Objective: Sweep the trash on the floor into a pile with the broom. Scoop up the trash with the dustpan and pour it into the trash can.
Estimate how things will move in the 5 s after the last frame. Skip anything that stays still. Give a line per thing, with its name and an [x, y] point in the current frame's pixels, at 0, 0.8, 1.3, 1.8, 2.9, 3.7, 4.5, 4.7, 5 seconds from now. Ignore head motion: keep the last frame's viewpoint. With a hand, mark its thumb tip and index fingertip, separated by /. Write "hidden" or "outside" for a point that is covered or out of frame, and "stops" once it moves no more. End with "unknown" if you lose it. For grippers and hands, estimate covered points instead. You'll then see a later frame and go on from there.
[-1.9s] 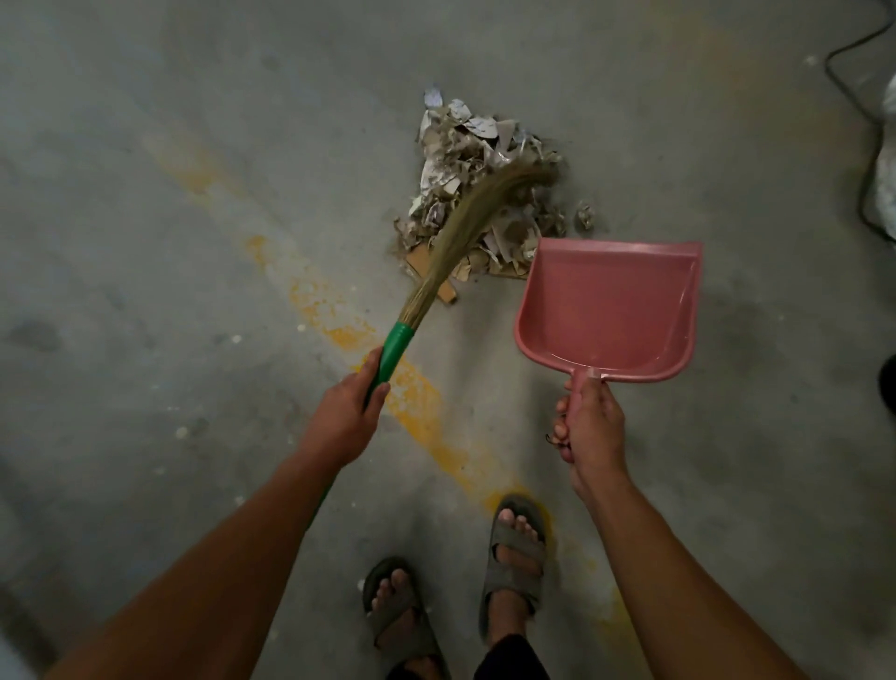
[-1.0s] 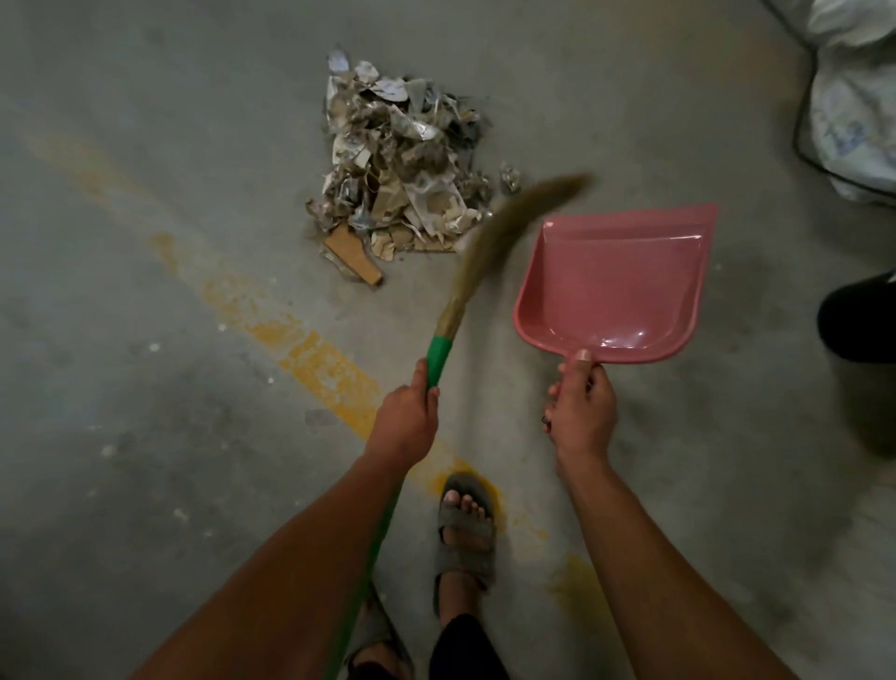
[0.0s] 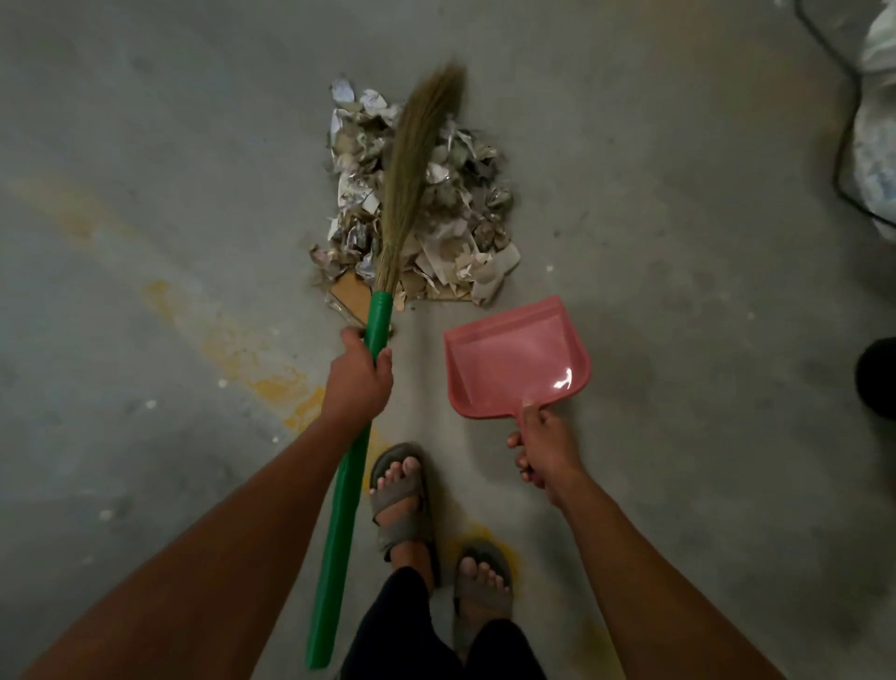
grass broom with green handle: [381, 308] [375, 312] [393, 290] [384, 264] [416, 313] [392, 315] [567, 319] [635, 350] [771, 389]
pink plastic dustpan: [517, 360] [493, 342] [491, 313] [489, 277] [507, 285] [535, 317] [740, 337] [818, 359] outside
bunch of paper and cardboard scraps: [459, 250] [459, 250] [467, 260] [470, 252] [491, 273] [521, 298] [722, 307] [798, 329] outside
left hand: [385, 351]/[364, 338] [384, 330]/[367, 343] [402, 310]/[388, 314] [392, 278]/[373, 261] [415, 331]/[404, 304] [396, 335]/[382, 313] [574, 340]/[552, 320] [644, 370]/[617, 348] [787, 412]/[743, 386]
right hand: [529, 400]/[516, 424] [517, 372]/[504, 400] [513, 338]/[502, 365] [509, 301]/[495, 324] [532, 305]/[522, 324] [563, 371]/[549, 392] [752, 413]/[721, 429] [830, 440]/[788, 452] outside

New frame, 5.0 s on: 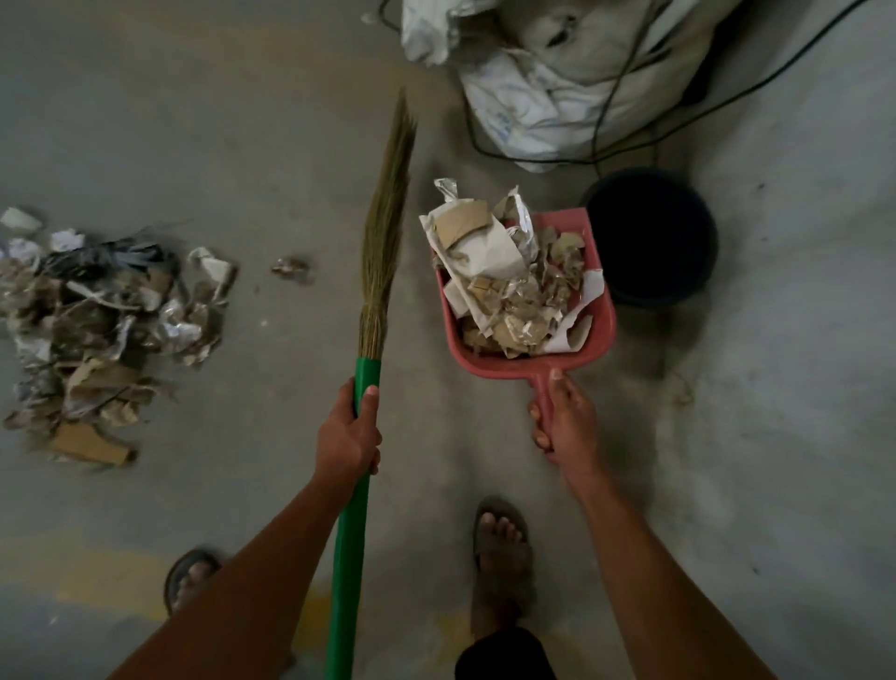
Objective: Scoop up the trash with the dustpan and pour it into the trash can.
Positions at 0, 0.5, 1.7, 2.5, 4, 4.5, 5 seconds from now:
grass broom with green handle: [367, 372] [458, 366] [451, 374] [435, 379] [99, 489] outside [36, 424]
pink plastic dustpan: [529, 297] [715, 270] [719, 233] [704, 227] [207, 364] [174, 429] [172, 401]
bunch of paper and cardboard scraps: [511, 273] [691, 254] [659, 236] [619, 256] hidden hidden hidden
left hand: [372, 389]/[358, 377] [466, 383]/[447, 373] [458, 393]/[443, 384] [443, 398]/[426, 385] [98, 512]/[109, 494] outside [37, 439]/[41, 432]
right hand: [556, 368]/[533, 389] [732, 330]/[699, 346] [734, 242]/[751, 247] [727, 265]/[738, 281] [234, 388]/[253, 410] [204, 439]/[209, 460] [204, 412]/[210, 432]

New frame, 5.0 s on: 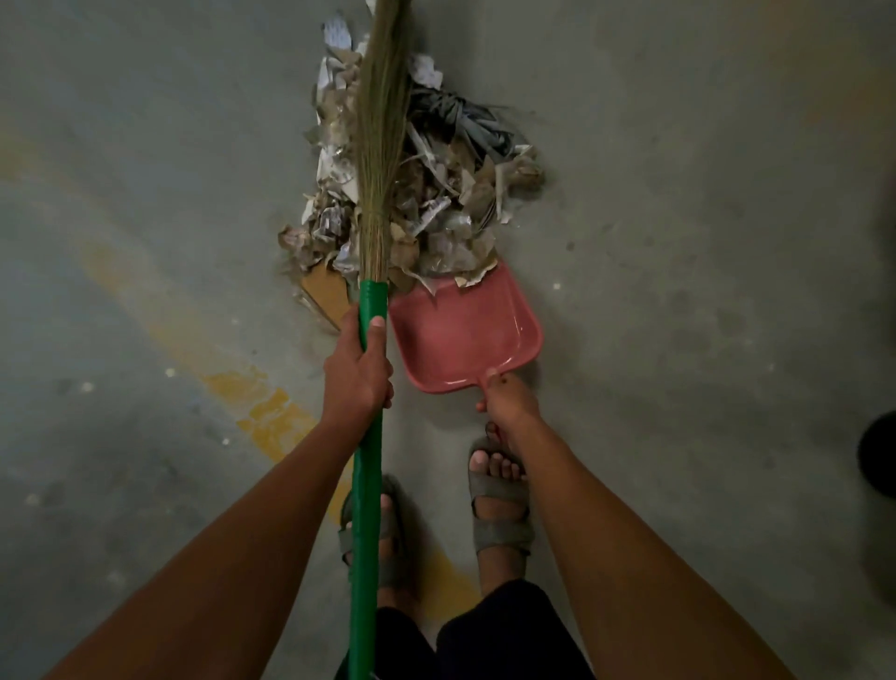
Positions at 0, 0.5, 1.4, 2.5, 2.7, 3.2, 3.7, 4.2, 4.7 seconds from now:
grass broom with green handle: [372, 296] [352, 262] [380, 305] [352, 354] [320, 348] [333, 334] [546, 424] [790, 516] [865, 570]
pink plastic dustpan: [465, 331] [442, 294] [446, 310] [477, 333] [490, 334] [563, 345] [769, 422] outside outside
bunch of crumpled brown paper and plastic wrappers: [427, 224] [417, 224] [429, 273] [470, 302] [480, 297] [551, 299] [732, 360] outside outside
tangle of grey straps and scraps: [462, 123] [462, 123] [507, 183] [538, 229] stops
left hand: [375, 319]/[365, 302] [357, 278]/[338, 263] [382, 327]/[367, 303] [351, 385]/[340, 349] [322, 380]/[305, 343] [335, 365]/[332, 338] [551, 458]/[522, 416] [796, 549]/[768, 515] [875, 604]/[841, 566]
right hand: [497, 367]/[483, 387] [469, 319]/[462, 338] [474, 346]/[460, 359] [506, 404]/[487, 424] [519, 418]/[498, 434] [577, 444]/[553, 459] [770, 525]/[739, 541] outside outside

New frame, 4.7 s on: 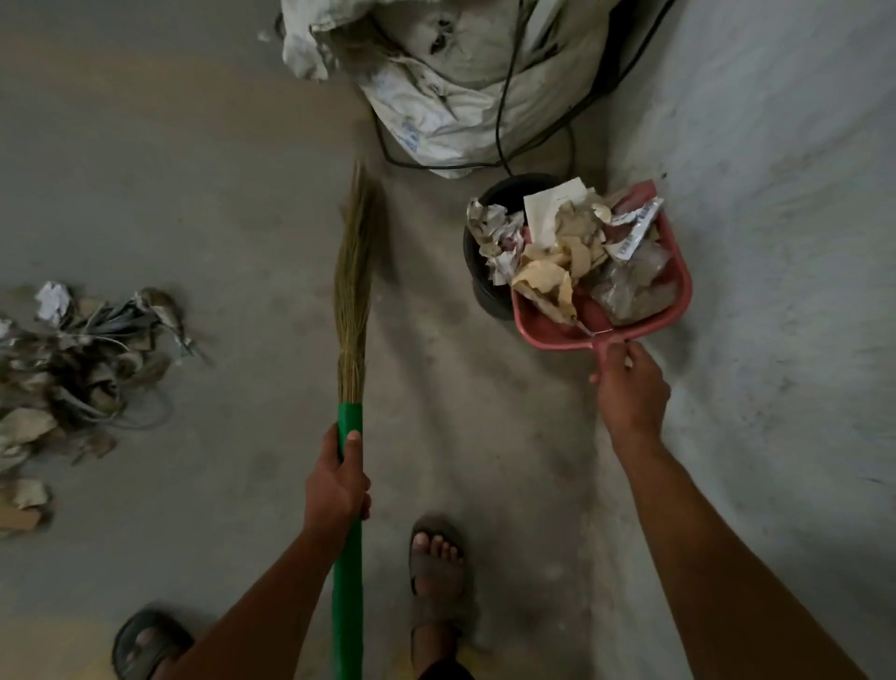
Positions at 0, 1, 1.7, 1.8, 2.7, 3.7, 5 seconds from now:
grass broom with green handle: [350, 415] [338, 410] [326, 428] [321, 427] [124, 492] outside [15, 436]
pink plastic dustpan: [599, 272] [604, 237] [568, 228] [559, 231] [185, 311] [130, 460] [124, 376]
bunch of crumpled brown paper and plastic wrappers: [574, 255] [523, 253] [511, 258] stops
tangle of grey straps and scraps: [105, 344] [105, 344] [105, 344] [105, 344] [105, 344] [105, 344] [122, 365]
left hand: [355, 434]/[350, 422] [339, 431]/[330, 415] [326, 448]/[319, 431] [321, 449]/[313, 432] [120, 518]/[121, 497] outside [11, 453]/[8, 439]
right hand: [623, 341]/[602, 353] [586, 277]/[630, 284] [578, 304]/[588, 289] [570, 308]/[580, 293] [214, 385]/[233, 380] [149, 493]/[158, 514] [148, 408]/[162, 419]

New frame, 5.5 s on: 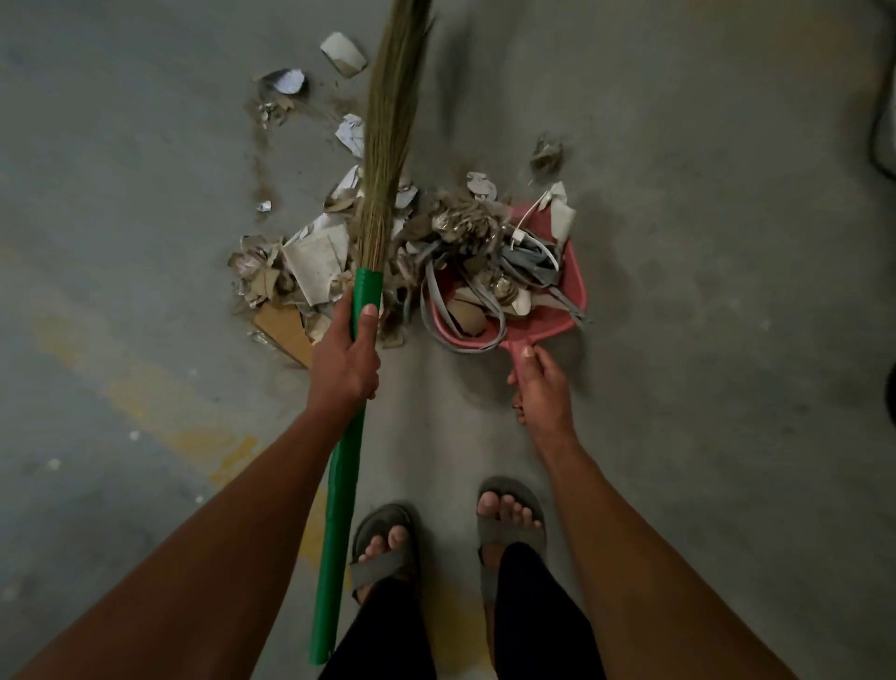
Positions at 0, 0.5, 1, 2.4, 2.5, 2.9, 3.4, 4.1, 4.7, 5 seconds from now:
grass broom with green handle: [368, 285] [378, 294] [478, 347] outside outside outside [893, 506] [864, 511] [866, 519] [886, 522]
pink plastic dustpan: [508, 280] [606, 297] [811, 318] outside outside outside outside outside outside outside
tangle of grey straps and scraps: [501, 262] [594, 269] [840, 277] outside outside outside outside outside stops
left hand: [370, 306]/[348, 284] [377, 323]/[354, 288] [482, 385]/[459, 347] outside/[878, 491] outside/[878, 494] outside/[884, 495] outside/[857, 498] [885, 551]/[826, 502] [882, 559]/[829, 505] outside/[849, 508]
right hand: [527, 345]/[512, 354] [612, 406]/[591, 398] [775, 452]/[749, 443] outside outside outside outside outside outside outside

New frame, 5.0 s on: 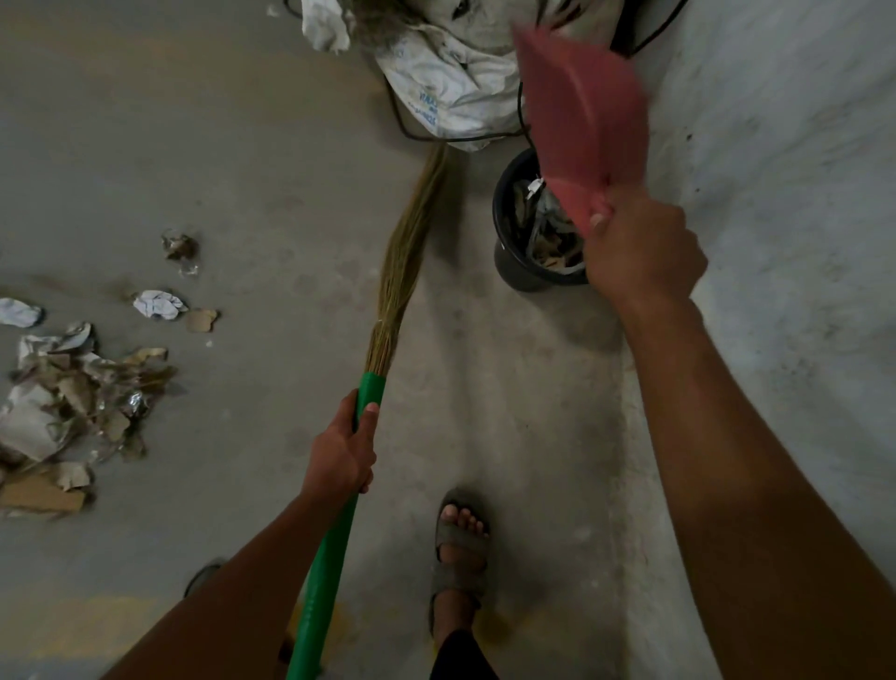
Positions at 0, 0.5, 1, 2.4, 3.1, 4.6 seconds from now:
grass broom with green handle: [372, 386] [375, 397] [392, 381] [450, 334] [388, 397] [143, 500]
pink plastic dustpan: [585, 123] [639, 140] [604, 172] [621, 262] [606, 259] [224, 395]
black trash can: [561, 217] [561, 217] [563, 215] [588, 280] [583, 276] [400, 364]
tangle of grey straps and scraps: [552, 227] [552, 227] [566, 229] [574, 284] [562, 288] [417, 363]
left hand: [374, 405]/[364, 388] [378, 417]/[368, 397] [395, 400]/[385, 383] [451, 342]/[440, 324] [393, 418]/[375, 400] [146, 518]/[140, 501]
right hand: [604, 218]/[610, 202] [633, 246]/[646, 239] [609, 258]/[616, 245] [594, 360]/[612, 339] [568, 346]/[580, 333] [227, 495]/[240, 484]

